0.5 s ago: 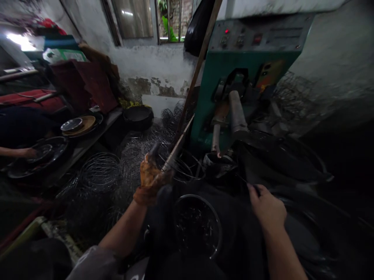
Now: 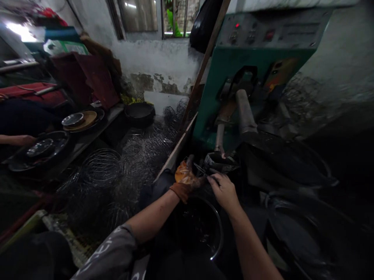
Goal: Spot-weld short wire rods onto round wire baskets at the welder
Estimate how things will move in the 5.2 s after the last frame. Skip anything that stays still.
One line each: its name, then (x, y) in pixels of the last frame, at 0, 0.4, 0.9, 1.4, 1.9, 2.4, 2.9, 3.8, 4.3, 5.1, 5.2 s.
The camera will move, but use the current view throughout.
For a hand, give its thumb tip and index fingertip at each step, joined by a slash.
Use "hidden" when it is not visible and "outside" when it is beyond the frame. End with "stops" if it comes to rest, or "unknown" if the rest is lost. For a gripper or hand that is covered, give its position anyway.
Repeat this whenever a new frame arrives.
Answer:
round wire basket: (203, 176) (203, 177) (211, 175) (213, 176) (207, 179) (198, 191) (195, 192) (193, 181) (201, 190) (202, 173) (201, 177)
thin wire ring: (205, 171) (204, 171) (212, 165) (208, 171) (204, 176) (200, 182) (198, 184) (211, 166) (201, 165) (202, 166) hidden
left hand: (204, 182)/(193, 159) (189, 177)/(190, 156) (198, 179)/(195, 171) unknown
right hand: (210, 177)/(208, 180) (217, 179)/(216, 182) (227, 171)/(229, 172) (218, 174)/(218, 177) (213, 182)/(214, 187) (209, 204)/(208, 207) (213, 205)/(214, 208) (242, 174)/(248, 182) (217, 164)/(220, 172) (215, 181)/(210, 182) (213, 181)/(208, 182)

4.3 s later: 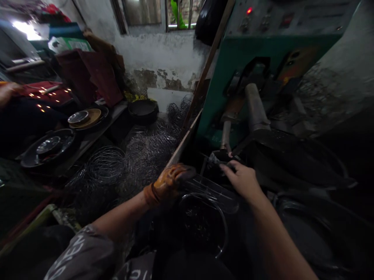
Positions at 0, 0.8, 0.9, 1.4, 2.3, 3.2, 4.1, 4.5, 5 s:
round wire basket: (209, 191) (209, 172) (208, 176) (217, 175) (227, 167) (229, 165) (230, 166) (235, 166) (222, 163)
left hand: (188, 190)/(194, 171) (197, 178)/(198, 156) (201, 178)/(205, 159) (206, 177)/(208, 163) (218, 167)/(216, 162) (221, 164)/(218, 157) (222, 164)/(219, 158) (219, 166)/(217, 158) unknown
right hand: (225, 163)/(228, 171) (223, 181)/(217, 181) (221, 180)/(215, 181) (227, 172)/(225, 175) (241, 166)/(236, 167) (244, 162)/(241, 162) (243, 161)/(240, 161) (259, 173)/(257, 169) (244, 165)/(239, 164)

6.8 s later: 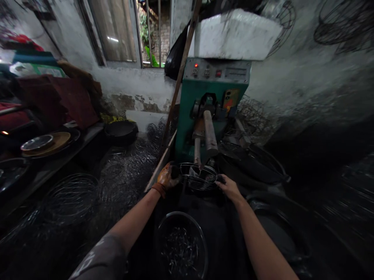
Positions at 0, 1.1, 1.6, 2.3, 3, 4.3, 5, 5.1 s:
left hand: (181, 178)/(176, 165) (185, 177)/(181, 164) (192, 182)/(190, 161) (191, 169)/(191, 166) (196, 178)/(197, 163) (184, 178)/(181, 165) (192, 179)/(193, 166) (190, 180)/(190, 168)
right hand: (217, 181)/(216, 179) (212, 171)/(208, 169) (212, 171)/(208, 168) (212, 172)/(208, 168) (219, 176)/(215, 172) (210, 171)/(203, 166) (217, 177)/(216, 173) (217, 177)/(215, 173)

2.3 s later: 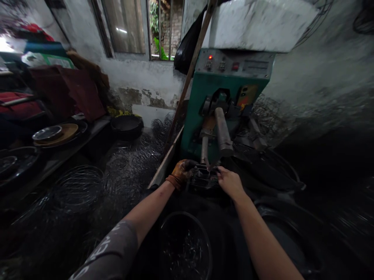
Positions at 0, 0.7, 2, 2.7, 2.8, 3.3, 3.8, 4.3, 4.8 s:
round wire basket: (204, 177) (211, 178) (199, 175) (212, 178) (209, 179) (198, 176) (201, 175) (212, 179) (199, 176)
left hand: (197, 169)/(198, 166) (202, 179)/(204, 164) (189, 178)/(186, 164) (198, 180)/(200, 167) (196, 180)/(197, 168) (188, 177)/(186, 163) (188, 178)/(186, 164) (200, 179)/(200, 167) (188, 176)/(186, 164)
right hand: (219, 174)/(215, 169) (226, 179)/(222, 174) (217, 172)/(210, 166) (225, 180)/(223, 175) (224, 179)/(222, 175) (215, 172)/(210, 168) (218, 173)/(214, 167) (225, 178)/(223, 175) (215, 174)/(208, 169)

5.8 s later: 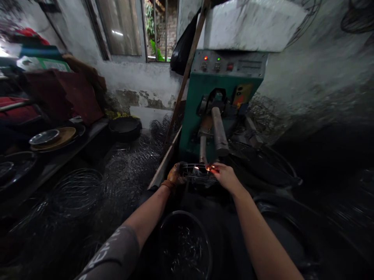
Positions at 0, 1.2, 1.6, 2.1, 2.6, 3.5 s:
round wire basket: (198, 174) (198, 175) (197, 175) (209, 177) (202, 177) (207, 179)
left hand: (188, 178)/(185, 165) (189, 179)/(185, 164) (191, 179)/(185, 165) (195, 182)/(193, 162) (190, 180)/(187, 165) (194, 181)/(191, 161)
right hand: (213, 172)/(209, 169) (214, 171)/(207, 167) (214, 171)/(208, 168) (230, 179)/(225, 170) (219, 177)/(214, 171) (227, 172)/(224, 165)

